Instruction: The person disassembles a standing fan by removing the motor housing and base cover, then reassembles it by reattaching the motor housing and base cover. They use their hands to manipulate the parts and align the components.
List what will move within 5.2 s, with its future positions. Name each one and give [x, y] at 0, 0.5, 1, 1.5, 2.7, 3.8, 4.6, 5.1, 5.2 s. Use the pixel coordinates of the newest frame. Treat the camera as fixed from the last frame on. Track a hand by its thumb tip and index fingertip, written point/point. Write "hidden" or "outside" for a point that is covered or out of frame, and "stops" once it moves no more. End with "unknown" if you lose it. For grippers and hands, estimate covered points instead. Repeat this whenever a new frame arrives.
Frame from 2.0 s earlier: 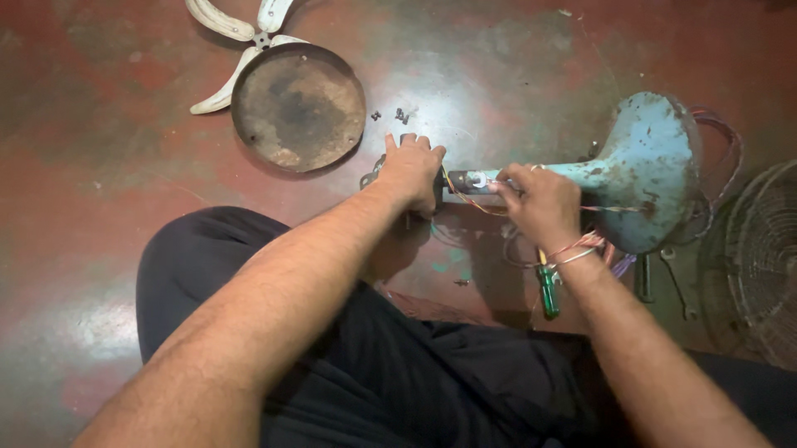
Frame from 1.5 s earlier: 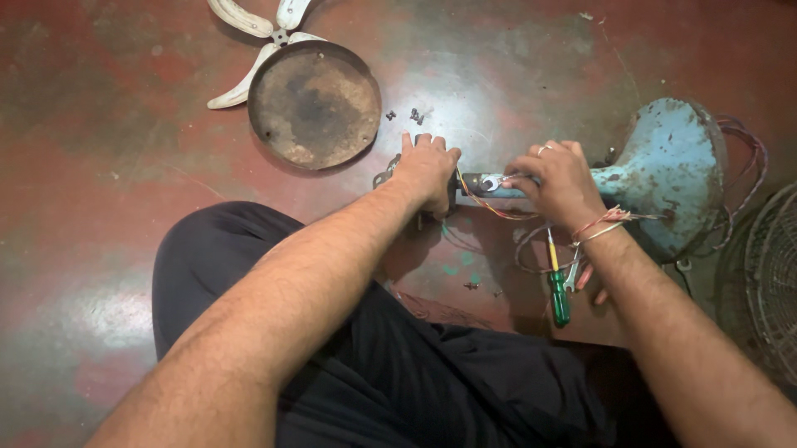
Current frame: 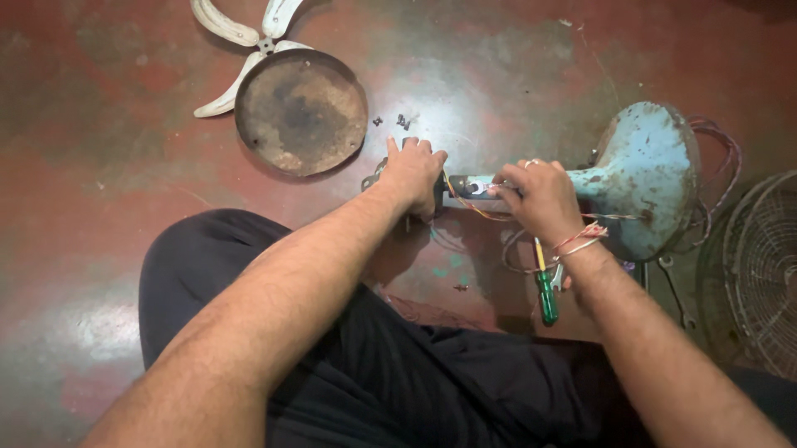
small silver open-ended wrench: [494, 188] [491, 185] [488, 181] [480, 177] [479, 193] [486, 187] [464, 240] [481, 250] [481, 250]
left hand: [424, 221]/[438, 159] [424, 220]/[438, 159] [424, 221]/[436, 162] [423, 218]/[436, 160] [423, 220]/[436, 158] [426, 222]/[444, 142] [434, 204]/[408, 119] [430, 205]/[392, 154] [432, 208]/[391, 143]
right hand: [489, 190]/[500, 185] [490, 189]/[496, 184] [488, 182]/[489, 178] [482, 190]/[478, 174] [471, 192]/[489, 188] [479, 191]/[497, 186] [475, 249]/[472, 242] [514, 199]/[515, 171] [516, 194]/[518, 176]

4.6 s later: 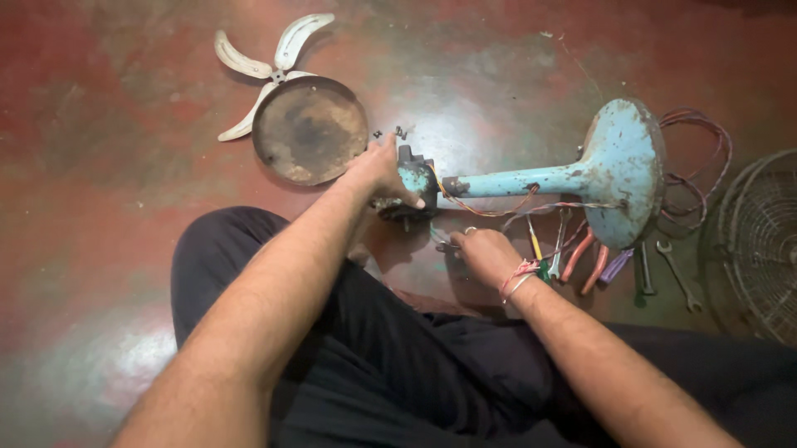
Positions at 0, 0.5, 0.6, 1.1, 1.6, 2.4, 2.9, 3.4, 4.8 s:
blue fan stand with motor: [536, 182] [548, 177] [551, 178] [550, 178] [564, 127] [494, 121] [518, 83] [516, 66] [514, 75]
small silver open-ended wrench: [448, 241] [465, 247] stops
left hand: [415, 209]/[387, 133] [412, 210]/[377, 167] [414, 213]/[376, 157] [393, 215]/[384, 163] [411, 119]/[424, 41] [544, 0]/outside [600, 13]/outside [539, 6]/outside outside
right hand: [459, 249]/[456, 243] [490, 198]/[488, 172] [493, 194]/[494, 177] [501, 187]/[496, 181] [509, 128]/[512, 108] [459, 101]/[474, 83] [479, 91]/[489, 81] [484, 86]/[493, 69] [546, 64]/[569, 38]

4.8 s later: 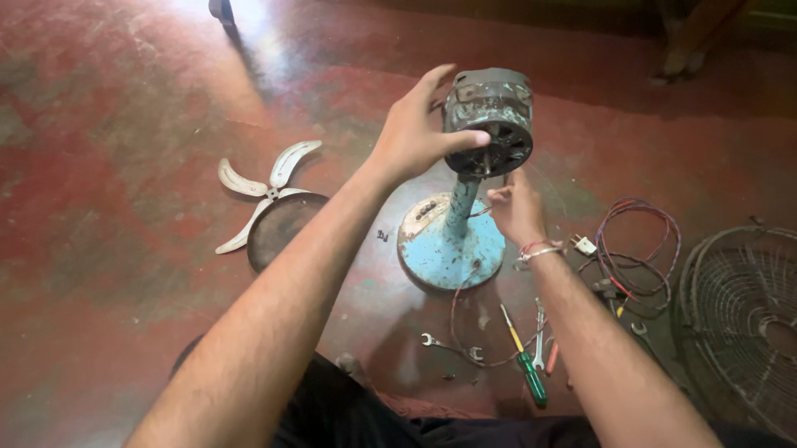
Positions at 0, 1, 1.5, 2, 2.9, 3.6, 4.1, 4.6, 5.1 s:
blue fan stand with motor: [464, 197] [453, 201] [450, 198] [456, 205] [444, 214] [457, 191] [461, 192] [464, 194] [463, 199]
twisted power cord with white plug: [633, 255] [633, 255] [633, 255] [633, 255] [633, 255] [619, 254] [630, 245] [641, 235] [645, 245]
left hand: [479, 142]/[448, 65] [436, 133]/[460, 146] [436, 133]/[463, 147] [425, 204]/[417, 197] [429, 307]/[427, 250] [431, 301]/[428, 266] [427, 303]/[418, 287] [429, 298]/[422, 285] [424, 289]/[422, 287]
right hand: [493, 186]/[508, 166] [515, 126]/[511, 94] [513, 124]/[508, 95] [507, 213]/[516, 198] [441, 185]/[450, 178] [454, 330]/[467, 326] [533, 304]/[535, 303] [493, 306]/[507, 302] [500, 304]/[509, 293]

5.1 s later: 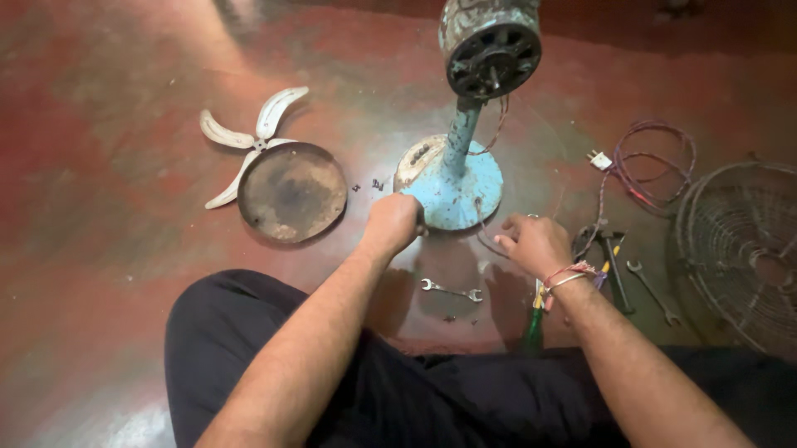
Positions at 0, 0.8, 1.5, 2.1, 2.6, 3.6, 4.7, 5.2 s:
blue fan stand with motor: [460, 137] [460, 137] [467, 131] [453, 128] [453, 128] [453, 128] [453, 128] [445, 130]
twisted power cord with white plug: [645, 174] [646, 160] [646, 161] [646, 164] [643, 169] [624, 173] stops
left hand: [420, 228]/[418, 227] [433, 201]/[426, 180] [494, 82]/outside [466, 123]/[410, 34] [411, 233]/[404, 195] [412, 242]/[413, 228] [411, 176]/[406, 170] [366, 189]/[370, 168]
right hand: [496, 241]/[505, 229] [488, 244]/[495, 234] [482, 242]/[487, 230] [481, 245]/[486, 234] [481, 251]/[486, 237] [469, 316]/[468, 299] [476, 208]/[484, 199] [448, 186]/[460, 165]

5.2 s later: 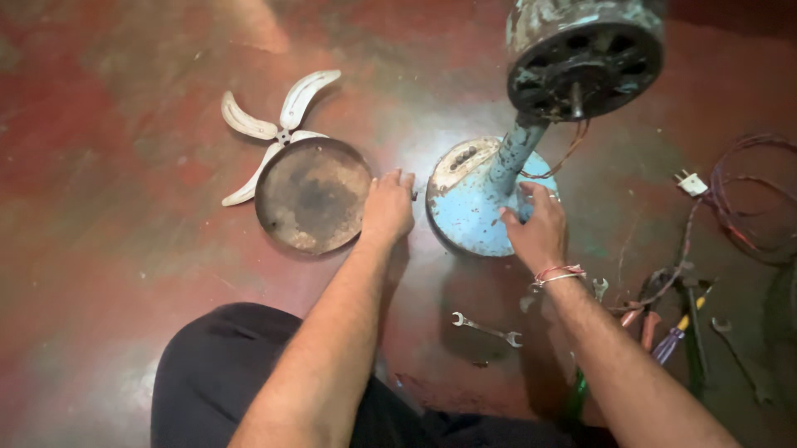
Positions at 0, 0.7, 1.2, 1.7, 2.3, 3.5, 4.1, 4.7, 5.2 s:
blue fan stand with motor: [513, 152] [505, 155] [489, 154] [504, 151] [486, 165] [480, 179] [484, 193] [480, 181] [480, 183]
twisted power cord with white plug: [741, 205] [741, 205] [741, 205] [741, 205] [741, 205] [741, 205] [741, 205] [728, 224] [715, 221]
left hand: [402, 201]/[409, 175] [443, 158]/[431, 126] [524, 68]/[505, 39] [449, 20]/[490, 34] [382, 57]/[452, 63] [413, 119]/[447, 123] [454, 141]/[450, 154] [495, 189]/[480, 197] [452, 265]/[453, 258]
right hand: [503, 211]/[522, 186] [483, 201]/[513, 163] [463, 157]/[476, 134] [489, 190]/[503, 195] [483, 202]/[506, 192] [476, 214]/[507, 199] [485, 183]/[501, 160] [545, 314]/[558, 309] [513, 340]/[518, 334]

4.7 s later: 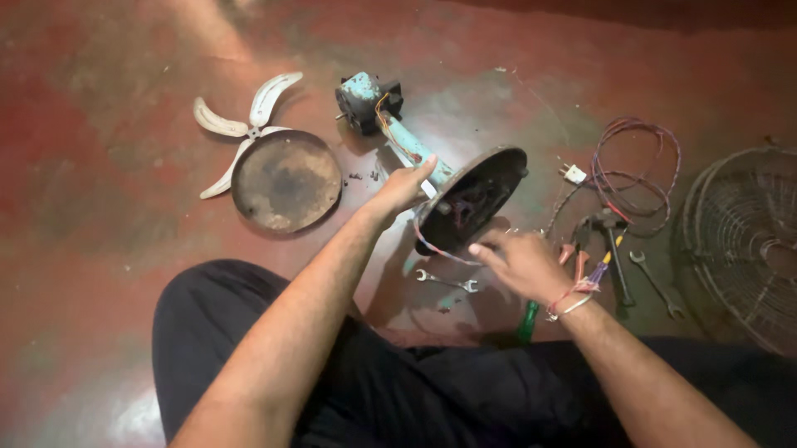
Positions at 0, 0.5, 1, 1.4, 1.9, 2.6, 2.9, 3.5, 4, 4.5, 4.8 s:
blue fan stand with motor: [423, 162] [421, 161] [424, 157] [423, 156] [420, 152] [438, 121] stops
left hand: [432, 162]/[425, 175] [404, 231]/[406, 227] [416, 248]/[408, 237] [414, 238]/[412, 225] [410, 232]/[411, 220] [386, 179]/[389, 155] [392, 184]/[385, 169] [335, 187]/[325, 173] [279, 191]/[280, 190] [279, 173]/[279, 171] [275, 166]/[272, 160]
right hand: [474, 248]/[486, 247] [457, 281]/[462, 280] [463, 293]/[453, 284] [485, 249]/[500, 241] [506, 157]/[512, 134] [510, 156]/[511, 140] [507, 169]/[514, 150] [428, 234]/[433, 227] [317, 225]/[312, 209] [308, 225]/[304, 224] [308, 229]/[303, 217]

